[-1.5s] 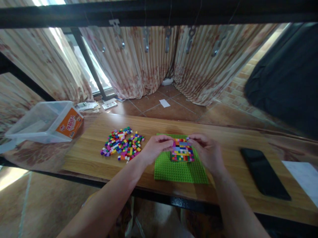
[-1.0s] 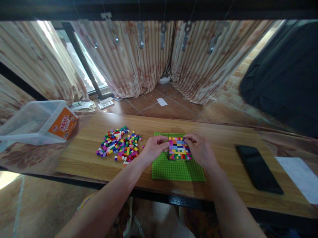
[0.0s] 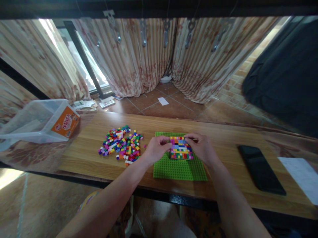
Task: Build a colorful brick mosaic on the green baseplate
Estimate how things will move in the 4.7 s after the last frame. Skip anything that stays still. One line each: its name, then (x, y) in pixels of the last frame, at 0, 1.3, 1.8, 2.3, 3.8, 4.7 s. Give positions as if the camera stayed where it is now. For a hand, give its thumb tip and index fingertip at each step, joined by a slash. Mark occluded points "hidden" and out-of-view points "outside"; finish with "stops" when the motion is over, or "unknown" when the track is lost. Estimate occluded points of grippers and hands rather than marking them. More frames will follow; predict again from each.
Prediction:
left hand: (173, 146)/(175, 143) (176, 145)/(175, 134) (170, 144)/(171, 138) (170, 146)/(173, 142) (143, 140)/(145, 140) (168, 144)/(168, 145)
right hand: (185, 139)/(182, 139) (179, 143)/(176, 144) (188, 138)/(188, 138) (185, 139)/(185, 138) (193, 137)/(191, 136) (171, 148)/(165, 143)

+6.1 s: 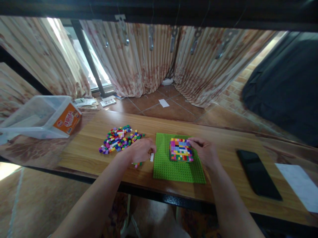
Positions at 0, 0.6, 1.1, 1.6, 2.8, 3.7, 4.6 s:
long white brick: (152, 157) (152, 156) (153, 153) (172, 149) (185, 142) (185, 142) (180, 140)
left hand: (147, 154)/(153, 157) (148, 154)/(152, 157) (148, 153)/(148, 154) (170, 149)/(167, 152) (182, 141)/(182, 138) (184, 141)/(184, 141) (151, 200)/(154, 191)
right hand: (188, 140)/(187, 140) (188, 141)/(186, 141) (197, 136)/(195, 135) (176, 151)/(171, 149) (191, 140)/(191, 139) (187, 139)/(185, 139) (207, 148)/(203, 148)

